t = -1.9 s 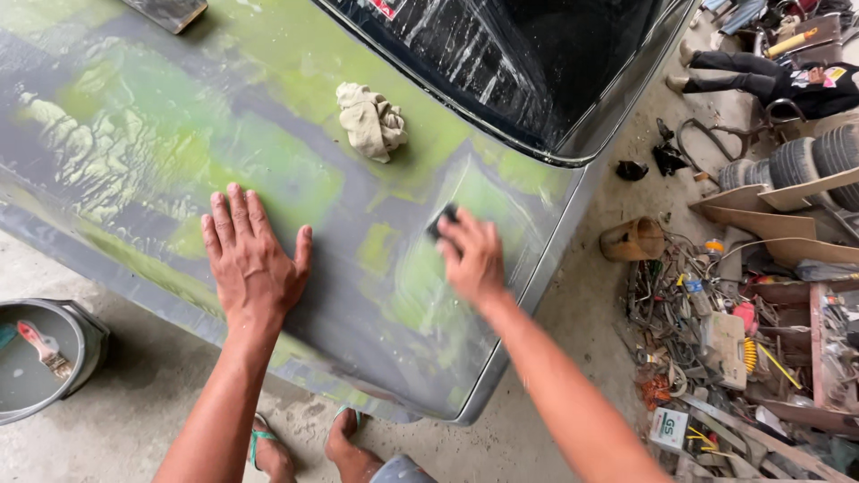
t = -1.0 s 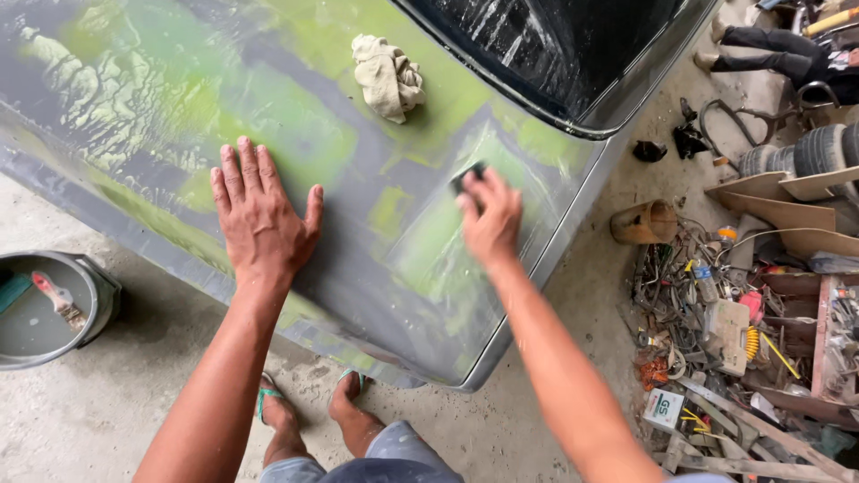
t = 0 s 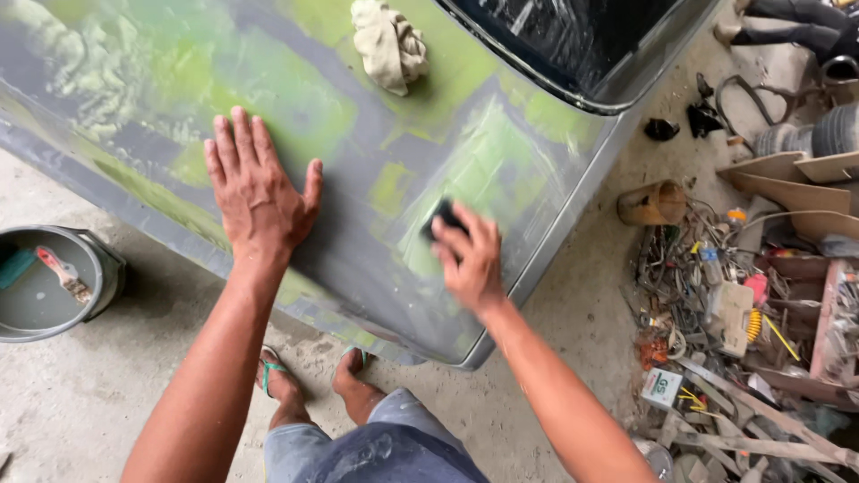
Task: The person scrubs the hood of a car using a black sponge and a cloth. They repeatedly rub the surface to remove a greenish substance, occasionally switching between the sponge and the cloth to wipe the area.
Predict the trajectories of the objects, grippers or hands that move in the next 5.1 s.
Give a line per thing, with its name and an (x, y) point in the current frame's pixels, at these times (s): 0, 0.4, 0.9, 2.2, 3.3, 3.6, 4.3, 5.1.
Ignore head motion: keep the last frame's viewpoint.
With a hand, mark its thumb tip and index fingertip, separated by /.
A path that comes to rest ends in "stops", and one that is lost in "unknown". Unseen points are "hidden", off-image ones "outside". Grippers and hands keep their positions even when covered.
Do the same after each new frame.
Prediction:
black sandpaper sheet (sponge wrap): (440, 221) (454, 227) (461, 226) (587, 310) (525, 163) (514, 147) (524, 142) (503, 164)
left hand: (322, 168)/(262, 123) (322, 168)/(261, 122) (323, 172)/(263, 127) (552, 232)/(529, 176) (480, 194)/(452, 133) (458, 203)/(409, 140) (461, 202)/(409, 140) (463, 198)/(410, 134)
right hand: (435, 255)/(434, 237) (440, 258)/(442, 236) (451, 257)/(451, 246) (578, 322)/(585, 307) (516, 188)/(525, 157) (517, 177)/(511, 146) (524, 172)/(521, 145) (506, 179)/(497, 154)

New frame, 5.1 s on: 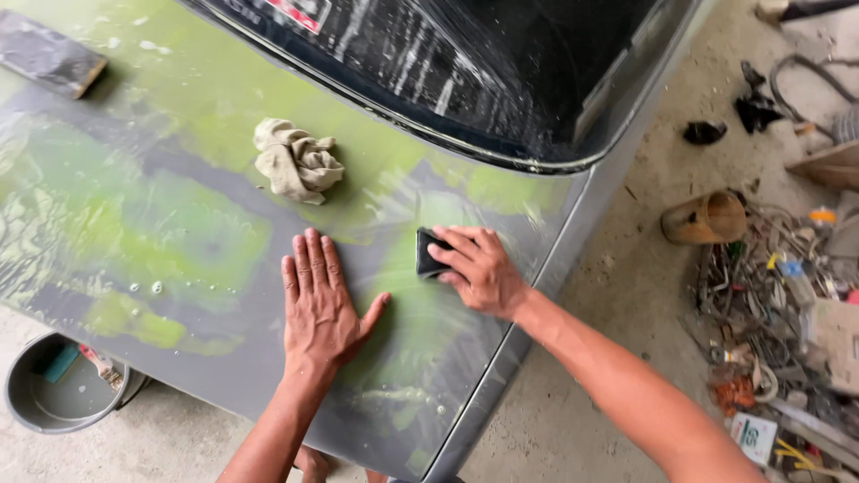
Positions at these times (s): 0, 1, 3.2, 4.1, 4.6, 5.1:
black sandpaper sheet (sponge wrap): (432, 252) (514, 285) (97, 97) outside outside outside
crumpled beige cloth: (298, 161) (306, 155) hidden outside stops
long dark rectangular sanding block: (48, 55) (48, 55) (48, 55) (48, 55) (48, 55) (203, 129)
small rectangular sanding pad: hidden hidden hidden hidden (169, 222) (217, 235)
left hand: (392, 294)/(325, 236) (358, 176)/(292, 129) unknown
right hand: (436, 269)/(426, 240) (507, 303)/(510, 273) (82, 106)/(110, 77) outside (128, 217)/(176, 201) (276, 173)/(288, 175)

